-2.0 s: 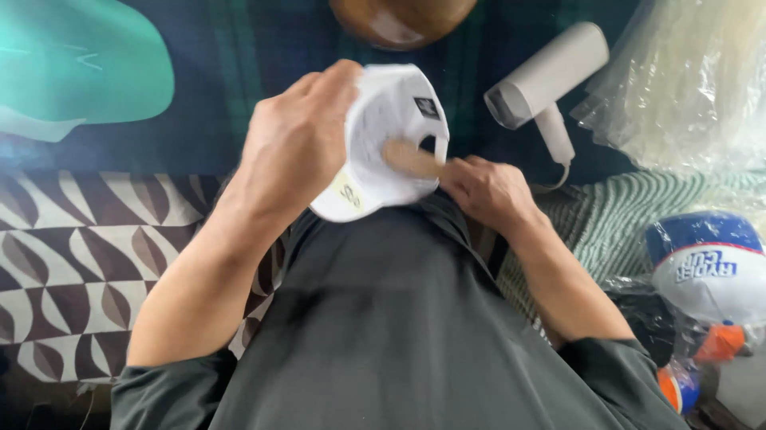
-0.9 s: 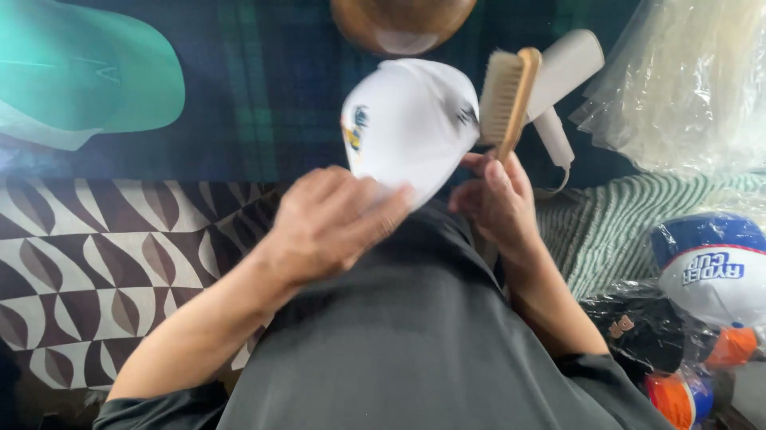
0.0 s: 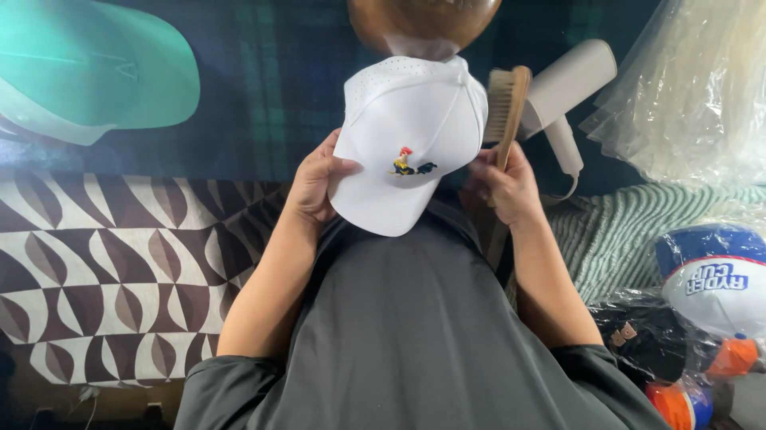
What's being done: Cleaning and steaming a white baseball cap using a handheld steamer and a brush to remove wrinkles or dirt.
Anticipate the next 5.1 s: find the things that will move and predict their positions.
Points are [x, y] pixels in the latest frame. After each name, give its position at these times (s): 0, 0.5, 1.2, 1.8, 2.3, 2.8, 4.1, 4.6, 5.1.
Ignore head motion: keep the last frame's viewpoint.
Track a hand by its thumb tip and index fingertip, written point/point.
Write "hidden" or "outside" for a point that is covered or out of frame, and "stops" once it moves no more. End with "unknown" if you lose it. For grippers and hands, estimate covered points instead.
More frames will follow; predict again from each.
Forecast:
white cap with rooster logo: [407, 141] [395, 132] [381, 130] [380, 136] [384, 128] [427, 115] [455, 38] [437, 84] [439, 94]
wooden brush: [507, 129] [506, 115] [504, 134] [490, 135] [503, 167] stops
left hand: [355, 168]/[362, 129] [356, 164]/[356, 126] [324, 161]/[325, 135] [324, 140]/[334, 116] [313, 117]/[320, 81] [330, 119]/[337, 99] [342, 47]/[337, 9] [352, 111]/[339, 29] [362, 122]/[361, 86]
right hand: [471, 165]/[492, 162] [503, 143]/[526, 141] [504, 153]/[505, 150] [488, 146]/[493, 141] [474, 135]/[468, 136] [512, 90]/[503, 82] [591, 16]/outside [518, 119]/[554, 41] [533, 117]/[532, 78]

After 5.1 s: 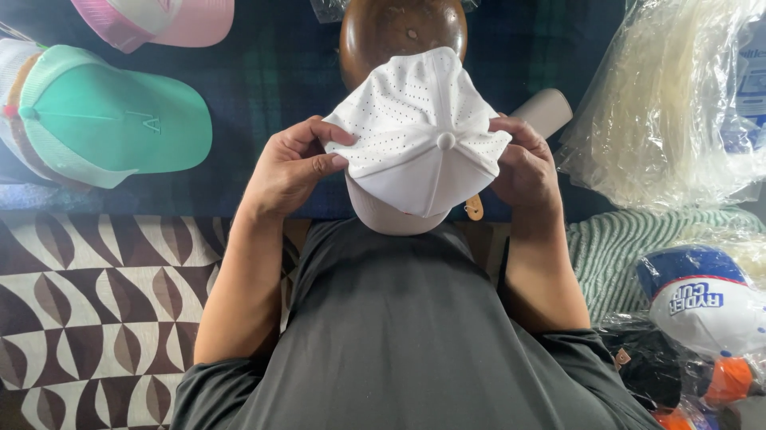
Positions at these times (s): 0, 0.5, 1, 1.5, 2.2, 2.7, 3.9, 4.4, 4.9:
white cap with rooster logo: [414, 140] [418, 142] [424, 173] [411, 157] [400, 165] [413, 169] [408, 172] [389, 176] [398, 139]
left hand: [349, 163]/[348, 135] [353, 161]/[353, 140] [347, 165]/[348, 162] [359, 145]/[385, 147] [381, 134]/[384, 98] [381, 118]/[370, 119] [336, 142]/[356, 122] [324, 129]/[326, 108] [332, 129]/[365, 122]
right hand: [497, 156]/[492, 125] [504, 150]/[494, 144] [524, 156]/[507, 169] [491, 135]/[473, 134] [501, 134]/[485, 113] [458, 118]/[458, 120] [504, 131]/[463, 141] [467, 160]/[449, 134] [460, 144]/[422, 142]

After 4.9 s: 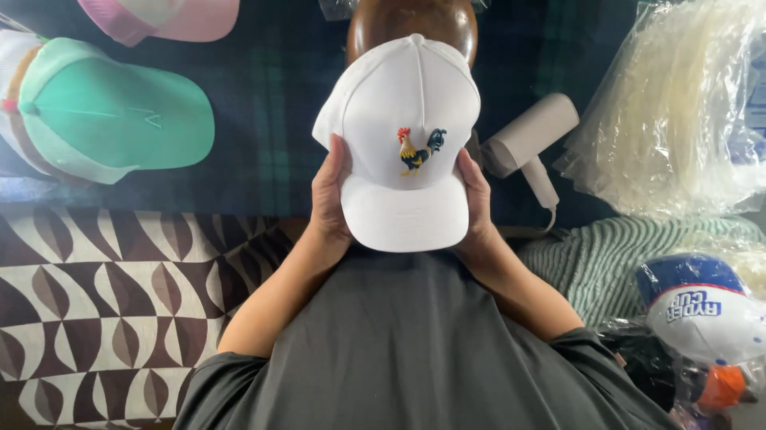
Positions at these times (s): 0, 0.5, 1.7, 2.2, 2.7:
white cap with rooster logo: [403, 143] [463, 130] [414, 77] [414, 64] [415, 51]
left hand: [337, 132]/[370, 125] [348, 154]/[359, 138] [362, 100]/[303, 41] [339, 19]/[356, 13] [339, 26]/[335, 22]
right hand: [466, 149]/[427, 147] [484, 183]/[478, 168] [491, 76]/[500, 74] [462, 50]/[485, 7] unknown

